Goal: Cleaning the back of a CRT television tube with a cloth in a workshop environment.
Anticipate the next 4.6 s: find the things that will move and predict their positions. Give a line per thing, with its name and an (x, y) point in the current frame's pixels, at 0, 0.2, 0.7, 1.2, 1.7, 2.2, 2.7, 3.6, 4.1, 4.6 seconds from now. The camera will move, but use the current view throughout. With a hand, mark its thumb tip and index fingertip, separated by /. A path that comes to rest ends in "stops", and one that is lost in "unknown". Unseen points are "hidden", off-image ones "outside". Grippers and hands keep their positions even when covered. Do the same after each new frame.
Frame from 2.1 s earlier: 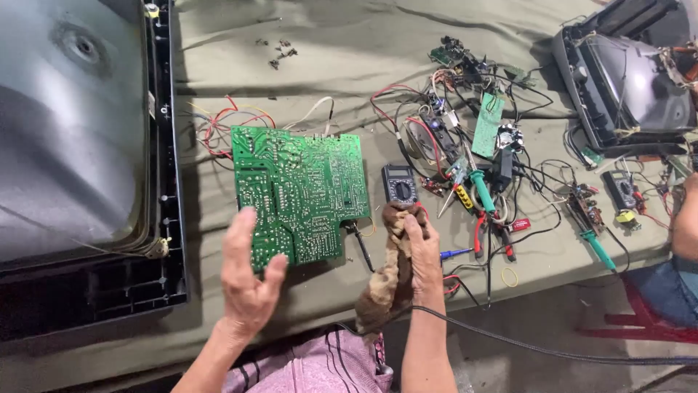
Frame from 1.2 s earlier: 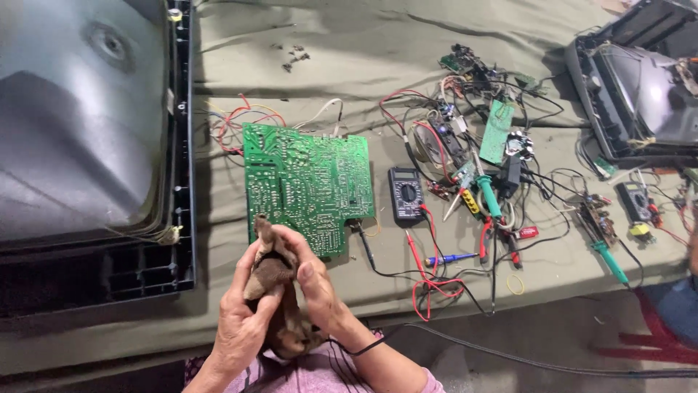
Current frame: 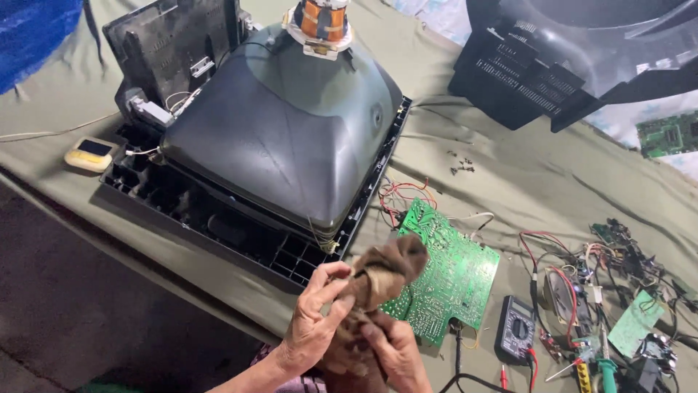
brown cleaning cloth: (371, 297) (356, 283) (359, 279) (347, 306) (318, 303) (219, 143) (249, 126) (252, 111) (242, 122) (206, 150)
left hand: (351, 295)/(359, 293) (330, 270)/(346, 273) (328, 281)/(336, 280) (337, 367)/(314, 267) (272, 292)/(286, 298) (171, 127)/(166, 99) (304, 148)/(298, 139) (317, 119)/(307, 99) (301, 130)/(285, 109) (240, 144)/(216, 129)
right hand: (364, 325)/(353, 320) (385, 306)/(375, 300) (387, 281)/(388, 255) (380, 286)/(372, 278) (394, 254)/(381, 266) (391, 272)/(379, 256) (371, 307)/(360, 295) (321, 304)/(313, 307) (328, 294)/(320, 298) (325, 298)/(320, 302)

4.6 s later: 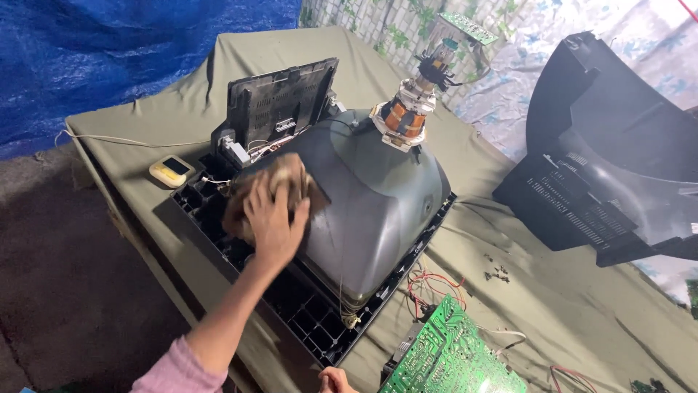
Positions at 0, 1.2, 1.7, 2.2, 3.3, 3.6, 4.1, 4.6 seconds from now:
brown cleaning cloth: (275, 196) (302, 214) (361, 164) (394, 194) (301, 173) (294, 203) (289, 162) (309, 169)
left hand: (306, 200)/(288, 181) (339, 226)/(328, 215) (402, 197)/(407, 173) (411, 234)/(418, 230) (339, 186)/(332, 164) (328, 218)/(322, 207) (331, 174)/(324, 153) (351, 185)/(345, 169)
right hand: (326, 373)/(319, 375) (332, 372)/(324, 378) (334, 373)/(327, 377) (334, 374)/(327, 380) (326, 368)/(333, 351) (330, 330)/(341, 312) (344, 229)/(367, 206) (345, 225)/(368, 202)

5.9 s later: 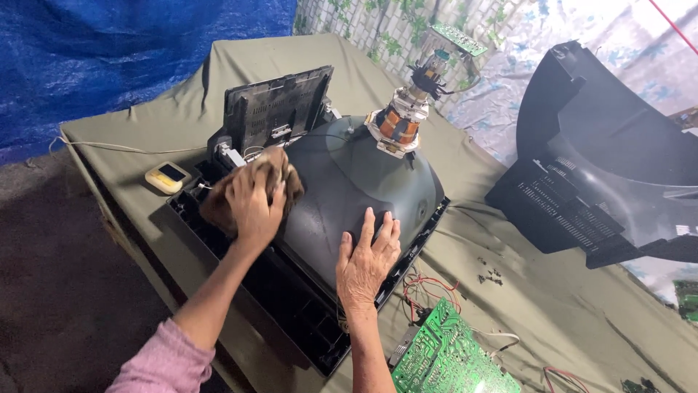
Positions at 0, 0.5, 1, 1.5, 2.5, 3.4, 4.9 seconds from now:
brown cleaning cloth: (253, 191) (291, 184) (261, 197) (285, 157) (312, 169) (326, 162) (347, 216)
left hand: (282, 185)/(268, 167) (330, 194)/(324, 177) (291, 189)/(278, 175) (320, 165)/(313, 144) (352, 182)/(345, 164) (366, 174)/(360, 158) (389, 237)/(384, 230)
right hand: (348, 234)/(370, 211) (347, 233)/(370, 211) (348, 234)/(370, 212) (347, 234)/(370, 211) (352, 233)/(371, 210) (356, 234)/(381, 213) (364, 248)/(397, 225)

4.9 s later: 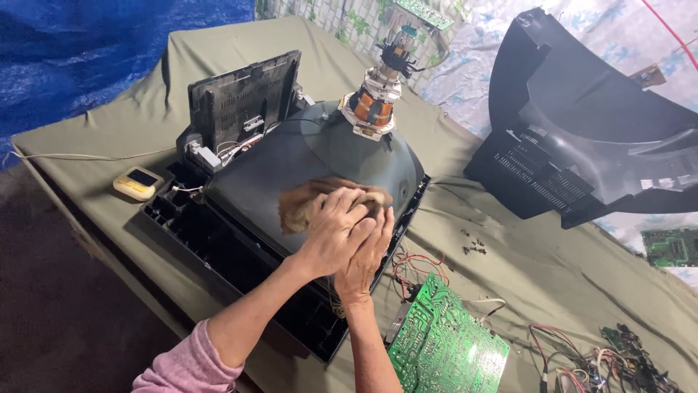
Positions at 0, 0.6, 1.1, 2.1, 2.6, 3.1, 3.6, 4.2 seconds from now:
brown cleaning cloth: (330, 205) (366, 197) (364, 181) (404, 133) (415, 175) (389, 211) (367, 201) (363, 195)
left hand: (375, 222)/(369, 216) (313, 153)/(307, 133) (317, 155)/(307, 134) (318, 154)/(310, 133) (320, 153)/(310, 132) (317, 154)/(306, 134) stops
right hand: (351, 236)/(382, 209) (393, 209)/(392, 172) (350, 187)/(363, 164) (395, 152)/(403, 119) (426, 170)/(420, 158) (386, 216)/(401, 194) (358, 200)/(385, 178) (351, 195)/(362, 168)

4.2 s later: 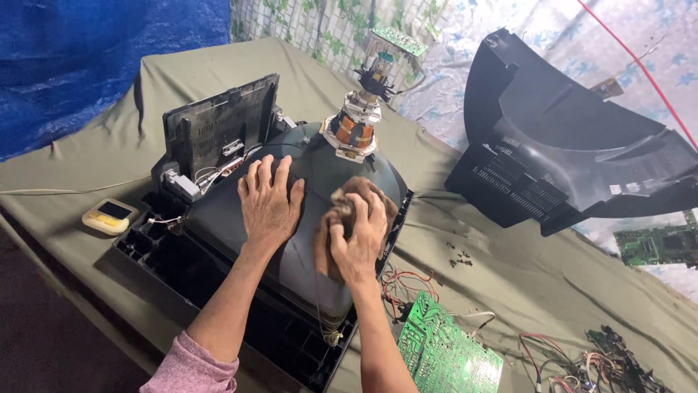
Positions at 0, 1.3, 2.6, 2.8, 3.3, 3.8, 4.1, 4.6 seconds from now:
brown cleaning cloth: (351, 221) (336, 205) (362, 228) (365, 209) (351, 247) (362, 212) (347, 248) (361, 226)
right hand: (339, 221)/(349, 193) (316, 209)/(320, 176) (349, 228)/(361, 197) (353, 208)/(368, 178) (335, 253)/(342, 222) (351, 214)/(360, 183) (328, 253)/(335, 223) (359, 230)/(373, 198)

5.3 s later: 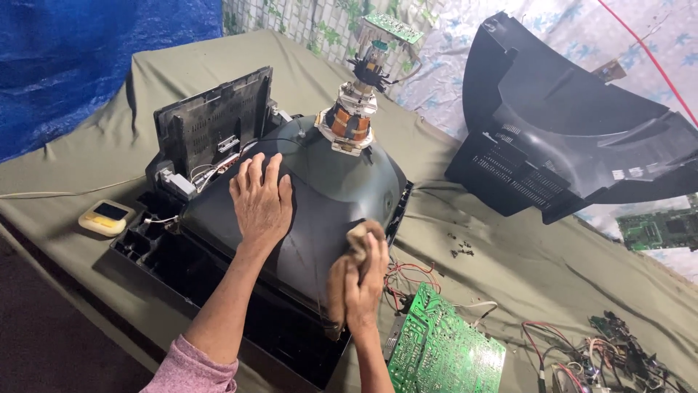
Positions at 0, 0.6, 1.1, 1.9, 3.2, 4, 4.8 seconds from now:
brown cleaning cloth: (352, 267) (341, 273) (364, 229) (400, 166) (335, 222) (333, 201) (358, 236)
right hand: (351, 261)/(371, 235) (327, 277)/(338, 247) (364, 235)/(377, 204) (395, 149)/(390, 142) (313, 232)/(314, 200) (314, 207)/(318, 174) (357, 236)/(370, 210)

